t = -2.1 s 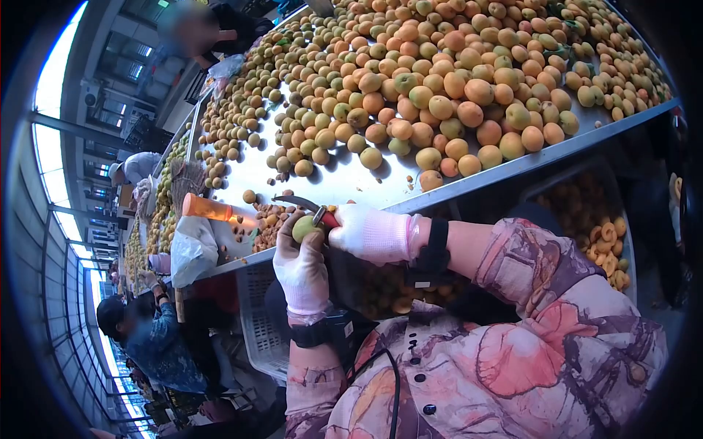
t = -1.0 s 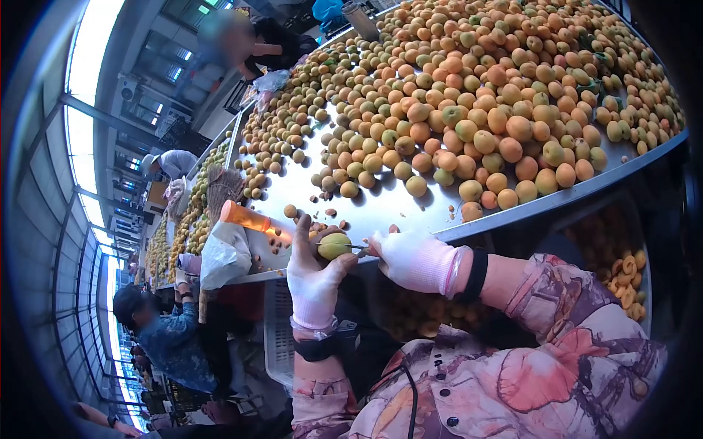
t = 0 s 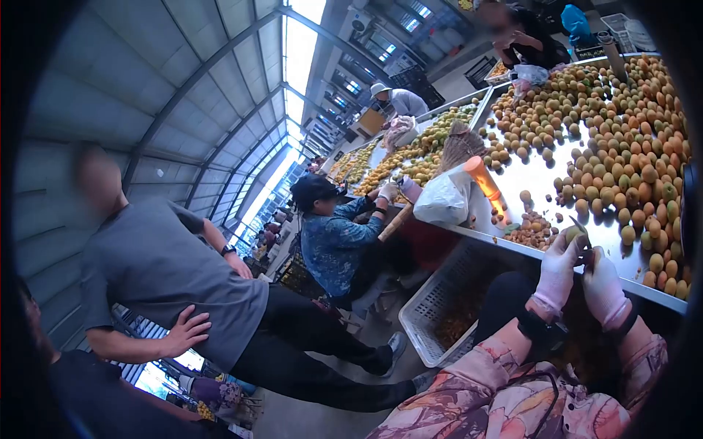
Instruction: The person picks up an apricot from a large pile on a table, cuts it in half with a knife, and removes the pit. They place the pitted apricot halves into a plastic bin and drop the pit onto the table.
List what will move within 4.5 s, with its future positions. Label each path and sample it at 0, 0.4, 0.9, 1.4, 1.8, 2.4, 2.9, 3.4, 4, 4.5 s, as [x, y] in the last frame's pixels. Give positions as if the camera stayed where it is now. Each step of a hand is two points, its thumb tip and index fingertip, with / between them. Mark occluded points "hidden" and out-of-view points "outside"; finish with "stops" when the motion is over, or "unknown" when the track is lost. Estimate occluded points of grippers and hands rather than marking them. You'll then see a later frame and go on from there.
curved knife with red handle: [585, 241] [579, 244] [576, 246] [574, 264] [607, 228] [601, 234] [608, 232] [603, 241] [608, 234] [609, 228]
green apricot: [574, 236] [568, 231] [563, 233] [521, 218] [587, 246] [590, 243] [596, 257] hidden hidden [593, 256]
left hand: [581, 237]/[582, 229] [568, 233]/[576, 230] [565, 232]/[572, 231] [520, 214]/[526, 209] [584, 247]/[586, 241] [584, 231]/[592, 235] [594, 237]/[601, 246] [588, 238]/[595, 245] [596, 230]/[604, 248] [590, 235]/[597, 251]
right hand: [589, 265]/[589, 259] [584, 268]/[585, 261] [582, 265]/[583, 258] [587, 275]/[586, 267] [595, 237]/[593, 236] [598, 240]/[602, 246] [603, 241]/[606, 245] [598, 248]/[602, 252] [599, 245]/[603, 251] [603, 237]/[605, 242]

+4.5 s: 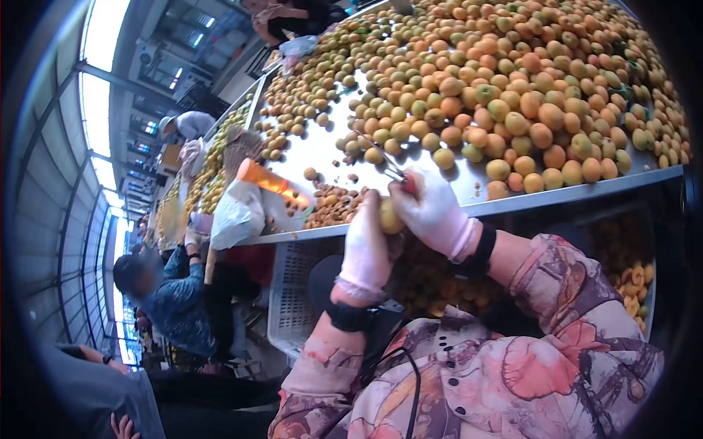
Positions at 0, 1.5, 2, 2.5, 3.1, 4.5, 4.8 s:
curved knife with red handle: [398, 175] [384, 222] [382, 224] [380, 222] [409, 174] [395, 201] [422, 167]
green apricot: [390, 216] [358, 209] [352, 210] [338, 203] [394, 197] hidden [419, 219]
left hand: [374, 194]/[395, 206] [351, 216]/[358, 196] [366, 216]/[332, 185] [325, 210]/[337, 192] [376, 192]/[393, 186] [410, 210]/[414, 201] [429, 220]/[421, 200]
right hand: [392, 190]/[400, 193] [395, 237]/[399, 227] [395, 235]/[400, 227] [394, 236]/[399, 226] [405, 188]/[412, 189] [405, 216]/[413, 204] [418, 178]/[420, 178]

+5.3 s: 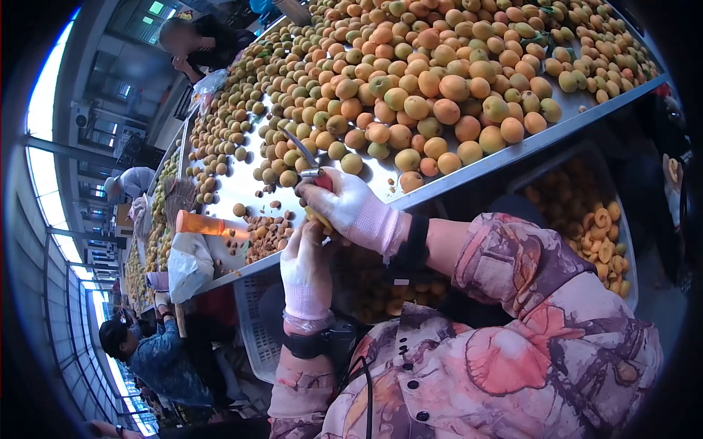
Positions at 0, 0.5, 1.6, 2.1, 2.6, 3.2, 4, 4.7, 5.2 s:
curved knife with red handle: [313, 172] [317, 150] [299, 166] [330, 145] [305, 162] [328, 164] [342, 102] [349, 89] [310, 178]
green apricot: [319, 218] [324, 236] [326, 238] [332, 236] [329, 239] [326, 243] [293, 233] hidden hidden
yellow-green apricot: [351, 164] [351, 164] [351, 164] hidden hidden hidden hidden [351, 164] [295, 200]
left hand: [311, 227]/[324, 217] [313, 237]/[315, 221] [339, 235]/[335, 224] [344, 242]/[329, 220] [310, 236]/[319, 225] [332, 243]/[326, 233] [274, 212]/[290, 219] [354, 174]/[341, 155] [269, 211]/[279, 185]
right hand: [302, 186]/[304, 192] [300, 170]/[295, 173] [290, 190]/[288, 187] [310, 167]/[308, 170] [290, 190]/[282, 187] [313, 183]/[307, 186] [316, 125]/[308, 127] [342, 110]/[342, 105] [318, 194]/[324, 190]

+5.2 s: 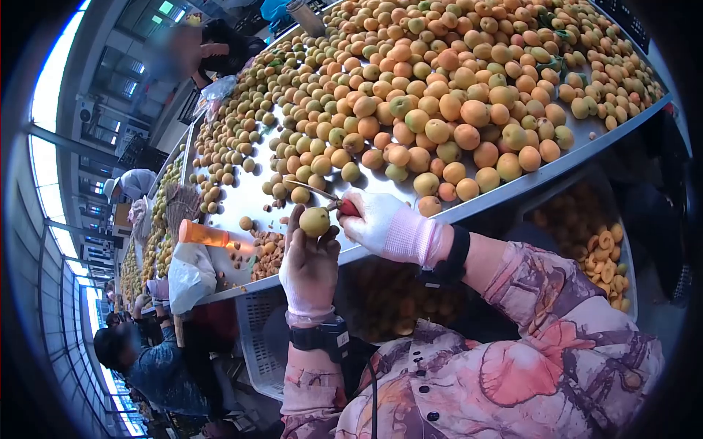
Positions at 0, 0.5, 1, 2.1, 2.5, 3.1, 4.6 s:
curved knife with red handle: [335, 202] [320, 253] [329, 254] [317, 258] [318, 269] [319, 266] [326, 218]
yellow-green apricot: [314, 222] [307, 267] [294, 281] [287, 271] [294, 274] [290, 270] [317, 262]
left hand: [290, 233]/[300, 206] [289, 274]/[303, 254] [294, 282]/[300, 260] [264, 283]/[289, 257] [275, 282]/[294, 257] [277, 276]/[284, 249] [305, 256]/[311, 245]
right hand: [344, 220]/[348, 215] [334, 269]/[331, 259] [340, 268]/[334, 263] [331, 271]/[329, 263] [337, 280]/[336, 270] [341, 277]/[340, 264] [317, 236]/[319, 232]

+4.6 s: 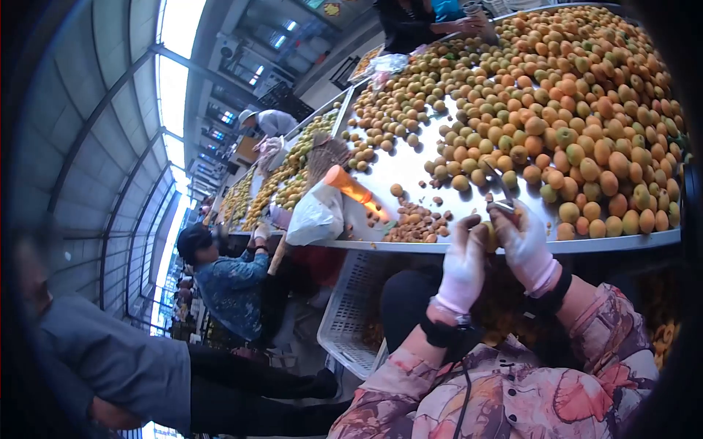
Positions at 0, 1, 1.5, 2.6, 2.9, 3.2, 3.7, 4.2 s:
curved knife with red handle: [505, 204] [479, 265] [503, 191] [533, 178] [538, 182] [536, 187] [525, 186] [530, 186]
yellow-green apricot: [488, 236] [483, 240] [481, 241] [502, 248] [500, 241] hidden hidden hidden
left hand: [479, 228]/[481, 222] [497, 270]/[497, 250] [461, 212]/[491, 232] [512, 246]/[497, 227] [494, 226]/[493, 224] [499, 229]/[495, 223] [500, 233]/[497, 220] [494, 249]/[502, 221]
right hand: [495, 215]/[494, 214] [484, 256]/[492, 245] [498, 196]/[499, 200] [519, 188]/[512, 187] [518, 188]/[515, 186] [513, 190]/[508, 192] [504, 188]/[506, 195] [507, 189]/[504, 190]

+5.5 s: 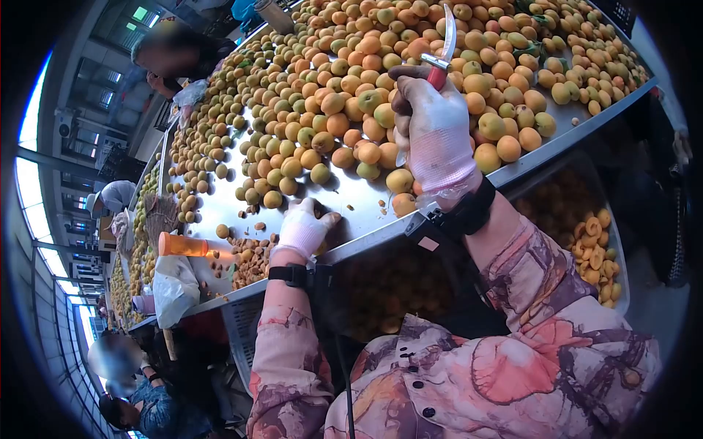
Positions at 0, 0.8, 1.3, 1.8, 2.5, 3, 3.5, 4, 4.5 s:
curved knife with red handle: [438, 61] [409, 77] [357, 105] [323, 132] [456, 50] [370, 100] [306, 233] [299, 258] [301, 251]
yellow-green apricot: hidden hidden [215, 295] [209, 348] hidden hidden hidden hidden hidden
orange apricot: [404, 204] [404, 204] [404, 204] hidden hidden hidden [289, 239] [282, 260] [288, 262]
left hand: [334, 219]/[319, 210] [290, 256]/[275, 252] [205, 304]/[205, 282] [207, 349]/[203, 332] [417, 195]/[397, 170] [360, 208]/[334, 181] [263, 247]/[281, 229] [265, 273]/[273, 241] [265, 275]/[278, 243]
right hand: [403, 80]/[393, 76] [381, 101]/[368, 99] [333, 133]/[325, 128] [303, 159]/[300, 154] [428, 69]/[422, 67] [361, 118]/[360, 117] [312, 249]/[319, 240] [310, 275]/[312, 265] [310, 269]/[314, 259]

